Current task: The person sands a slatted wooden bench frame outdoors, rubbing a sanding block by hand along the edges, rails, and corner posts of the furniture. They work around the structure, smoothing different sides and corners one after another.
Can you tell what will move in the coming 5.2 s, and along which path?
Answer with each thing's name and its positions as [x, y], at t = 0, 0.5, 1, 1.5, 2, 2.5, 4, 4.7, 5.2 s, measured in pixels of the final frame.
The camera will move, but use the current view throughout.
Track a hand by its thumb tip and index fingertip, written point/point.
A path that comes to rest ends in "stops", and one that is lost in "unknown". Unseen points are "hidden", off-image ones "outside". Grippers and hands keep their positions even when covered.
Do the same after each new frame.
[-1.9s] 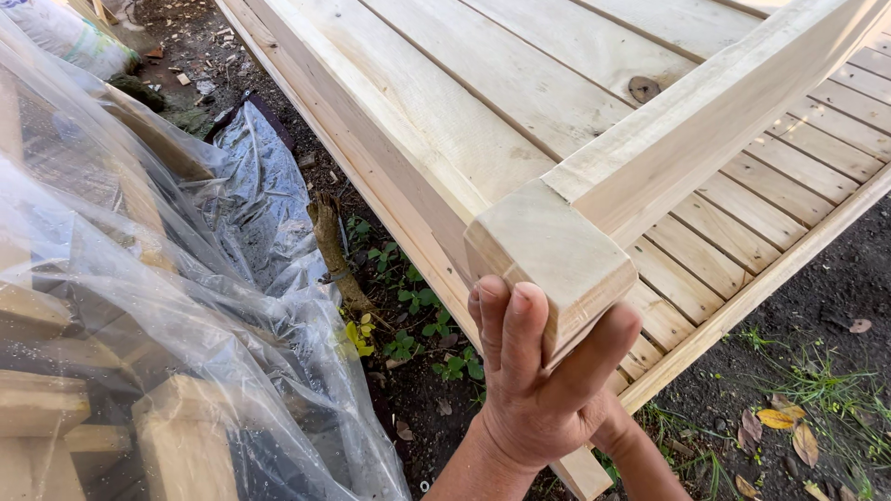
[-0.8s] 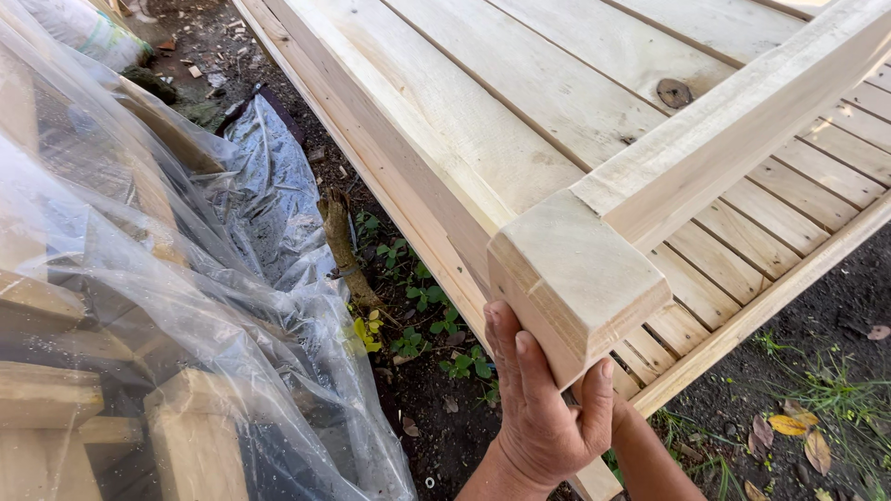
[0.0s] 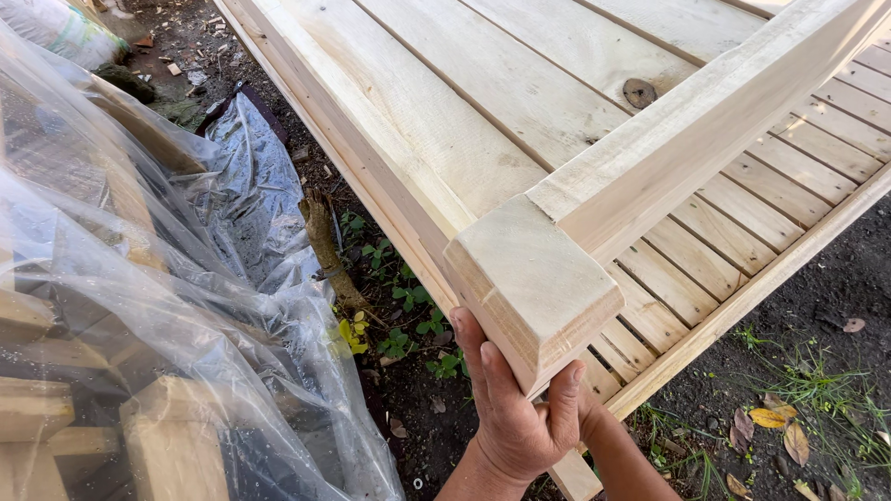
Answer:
dark gray sandpaper sheet: hidden hidden hidden [599, 401] [609, 396] [619, 367] [607, 265] [781, 80] [840, 26]
left hand: [571, 368]/[490, 341] [555, 370]/[487, 340] [561, 369]/[497, 336] [553, 385]/[495, 342] [526, 325]/[509, 218] [540, 308]/[524, 209] [501, 146]/[517, 139] [482, 170]/[504, 140] [486, 187]/[485, 155]
right hand: [529, 363]/[508, 342] [538, 352]/[510, 371] [540, 351]/[507, 361] [605, 391]/[577, 374] [618, 380]/[598, 359] [637, 355]/[588, 345] [574, 312]/[560, 241] [722, 106]/[711, 75] [798, 50]/[795, 17]

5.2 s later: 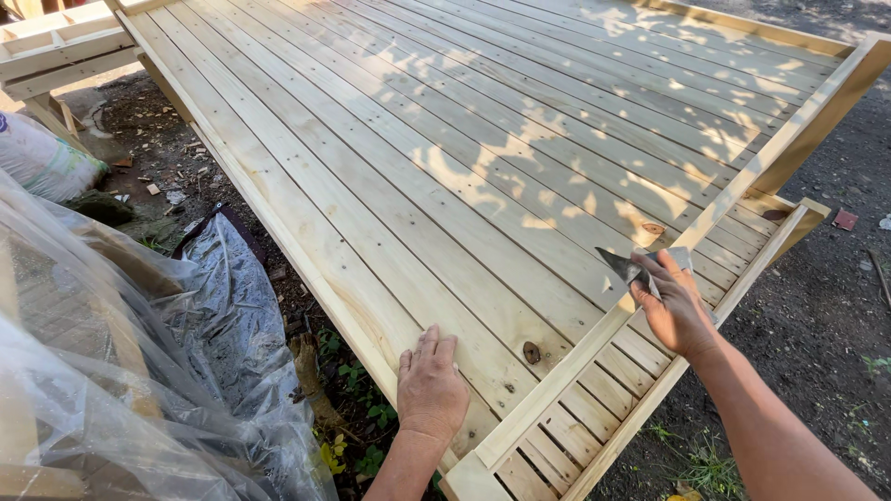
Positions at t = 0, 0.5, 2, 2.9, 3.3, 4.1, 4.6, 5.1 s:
dark gray sandpaper sheet: [649, 273] [665, 254] [465, 276] [417, 427] [410, 460] outside outside [419, 490]
left hand: [452, 367]/[450, 339] [475, 334]/[448, 308] [366, 315]/[385, 285] [450, 436]/[396, 417] [449, 487]/[397, 465] outside outside [423, 496]/[445, 474]
right hand: [629, 285]/[628, 259] [645, 268]/[643, 241] [498, 255]/[479, 256] [421, 327]/[402, 335] [382, 381]/[362, 402] [391, 426]/[362, 442] [428, 457]/[392, 474] [497, 494]/outside

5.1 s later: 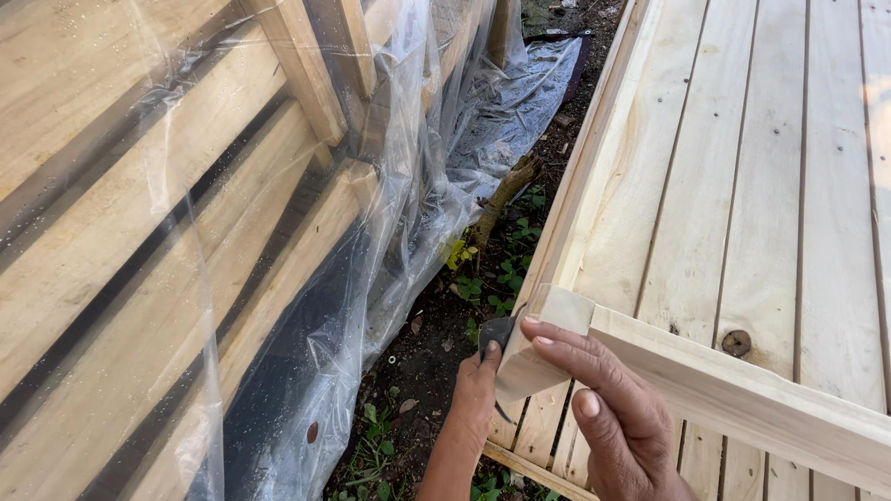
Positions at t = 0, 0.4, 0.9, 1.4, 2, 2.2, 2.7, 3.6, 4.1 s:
dark gray sandpaper sheet: [494, 338] [492, 350] [502, 339] [505, 334] [492, 350] [490, 360] [506, 327] [497, 341] [494, 344]
left hand: [493, 343]/[518, 356] [492, 348]/[511, 364] [504, 336]/[522, 343] [510, 329]/[525, 333] [495, 341]/[514, 352] [497, 347]/[508, 355] [511, 321]/[532, 332] [499, 340]/[513, 347] [498, 338]/[507, 347]
right hand: [574, 384]/[533, 341] [556, 330]/[523, 305] [510, 323]/[486, 299] [515, 314]/[496, 291] [520, 310]/[503, 289] [522, 308]/[506, 289] [513, 307]/[498, 288] stops

